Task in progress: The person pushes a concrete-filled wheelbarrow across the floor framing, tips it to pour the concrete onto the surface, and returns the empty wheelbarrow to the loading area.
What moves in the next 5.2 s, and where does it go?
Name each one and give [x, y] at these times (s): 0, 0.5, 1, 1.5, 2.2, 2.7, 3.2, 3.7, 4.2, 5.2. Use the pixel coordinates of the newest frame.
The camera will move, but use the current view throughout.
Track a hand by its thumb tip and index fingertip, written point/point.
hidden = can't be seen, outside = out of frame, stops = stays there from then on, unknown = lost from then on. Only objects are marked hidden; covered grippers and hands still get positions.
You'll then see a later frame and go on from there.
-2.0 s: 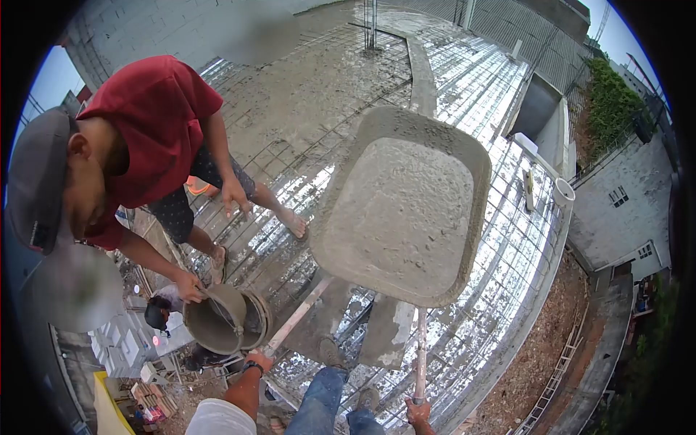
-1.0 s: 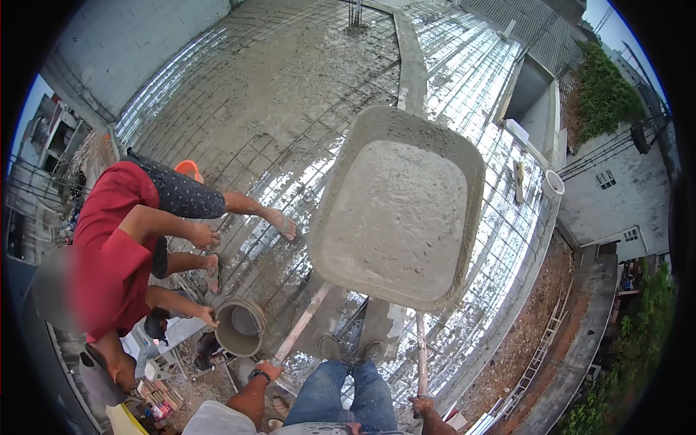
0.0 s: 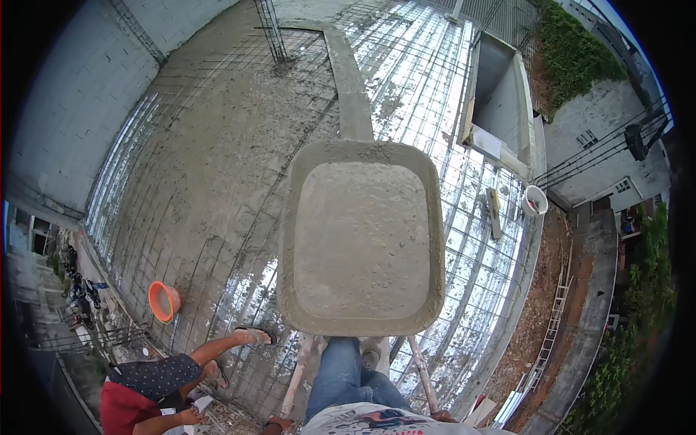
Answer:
concrete-coated pink wheelbarrow: [362, 240] [361, 164] [361, 94] [354, 49] [347, 18] [345, 4] [348, 5] outside outside outside
left hand: [297, 412]/[287, 414] [294, 338]/[283, 345] [300, 214]/[286, 231] [313, 130]/[314, 136] [317, 54]/[311, 59] [325, 34]/[319, 41] [335, 17]/[325, 22] outside outside outside
right hand: [422, 394]/[427, 397] [431, 348]/[438, 343] [434, 232]/[440, 235] [425, 116]/[433, 121] [403, 52]/[409, 55] [397, 23]/[402, 24] [406, 30]/[409, 33] [422, 28]/[422, 30] [421, 22]/[422, 24] outside

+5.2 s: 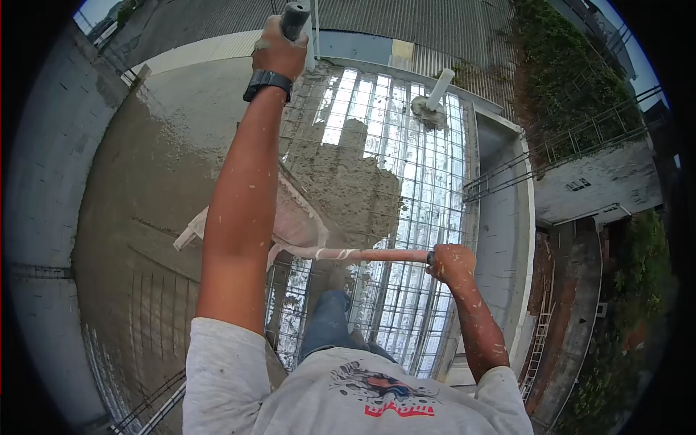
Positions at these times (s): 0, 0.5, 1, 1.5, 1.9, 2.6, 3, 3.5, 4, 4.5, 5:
concrete-coated pink wheelbarrow: [281, 217] [295, 145] [318, 166] [388, 170] [389, 153] [242, 240] [189, 296] [206, 379] [168, 406] outside outside
left hand: [303, 39]/[285, 31] [325, 6]/outside [460, 71]/[459, 67] [507, 201]/[507, 193] [509, 154]/[504, 145] [206, 97]/[185, 108] [100, 317]/[101, 322] [143, 411]/[141, 411] [139, 422]/[137, 419] outside outside
right hand: [432, 269]/[442, 260] [442, 189]/[444, 188] [469, 258]/[475, 252] [445, 309]/[441, 307] [443, 302]/[445, 300] [404, 295]/[399, 283] [362, 351]/[355, 337] [334, 401]/[336, 398] outside outside outside

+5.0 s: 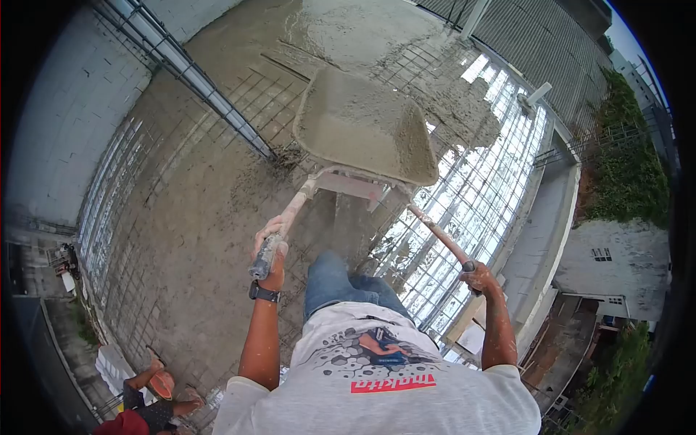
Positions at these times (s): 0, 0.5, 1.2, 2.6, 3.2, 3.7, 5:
concrete-coated pink wheelbarrow: [363, 133] [309, 272] [286, 410] outside outside outside outside
left hand: [284, 245]/[279, 227] [261, 385]/[254, 368] outside outside outside outside outside
right hand: [462, 277]/[468, 274] [435, 372]/[442, 364] outside outside outside outside outside

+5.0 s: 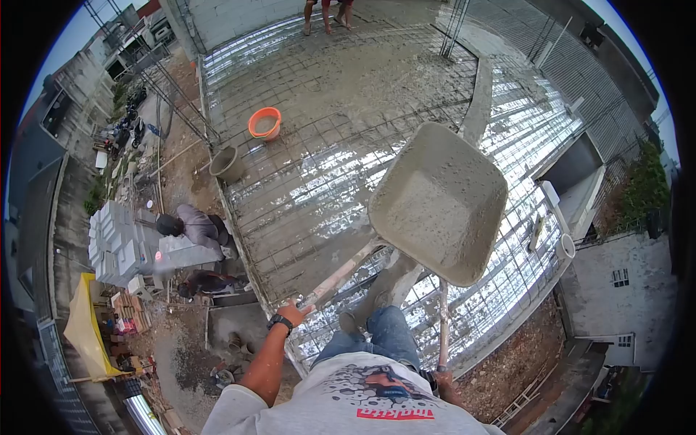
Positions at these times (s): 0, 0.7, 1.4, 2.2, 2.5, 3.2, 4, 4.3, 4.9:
concrete-coated pink wheelbarrow: [437, 206] [442, 213] [438, 207] [417, 220] [415, 225] [403, 257] [416, 254] [428, 240] [430, 227]
left hand: [313, 309]/[290, 302] [319, 322]/[293, 319] [314, 312]/[294, 315] [287, 323]/[278, 325] [282, 325]/[270, 332] [250, 371]/[227, 355] [255, 345]/[240, 328] [276, 311]/[261, 294] [275, 265]/[260, 246]
right hand: [431, 372]/[436, 376] [439, 370]/[444, 372] [438, 374]/[444, 379] [412, 389]/[417, 393] [402, 396]/[406, 403] [373, 434]/outside [371, 422]/[368, 420] [381, 396]/[380, 402] [358, 367]/[362, 372]

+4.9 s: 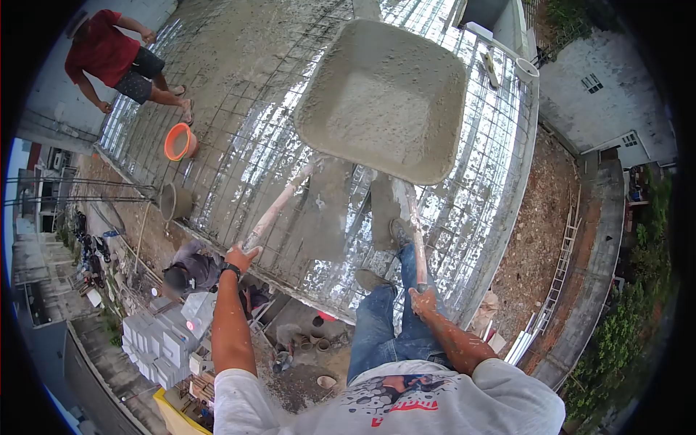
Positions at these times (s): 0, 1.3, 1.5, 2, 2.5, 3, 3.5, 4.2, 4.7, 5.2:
concrete-coated pink wheelbarrow: [383, 105] [381, 148] [372, 150] stops
left hand: [259, 250]/[235, 245] [401, 322]/[385, 317] [428, 330]/[414, 327] [391, 351]/[391, 347] outside outside outside [404, 396]/[401, 401] [410, 386]/[405, 386] [388, 404]/[393, 403]
right hand: [412, 290]/[420, 293] [409, 334]/[420, 339] [406, 336]/[414, 338] [405, 332]/[416, 335] [408, 334]/[416, 333] [407, 333]/[420, 331] [407, 333]/[421, 334] [455, 307]/[466, 306] [468, 288]/[470, 286] [445, 310]/[449, 306]

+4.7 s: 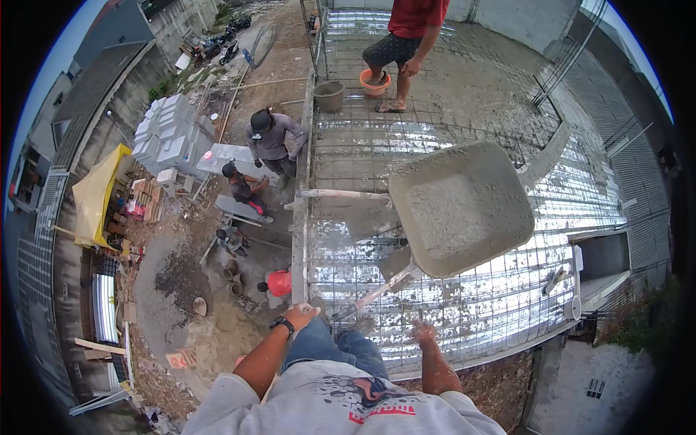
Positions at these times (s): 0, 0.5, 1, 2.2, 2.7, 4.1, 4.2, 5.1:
left hand: [318, 311]/[310, 313] [275, 314]/[274, 321] [272, 310]/[270, 317] [260, 325]/[259, 332] [272, 336]/[271, 342] [286, 406]/[280, 413] [286, 405]/[280, 411] [285, 405]/[285, 410]
right hand: [416, 320]/[416, 325] [380, 324]/[385, 325] [369, 309]/[374, 314] [341, 274]/[349, 276] [362, 284]/[370, 285] [326, 279]/[335, 279] [327, 279]/[336, 279] [327, 285]/[336, 286]

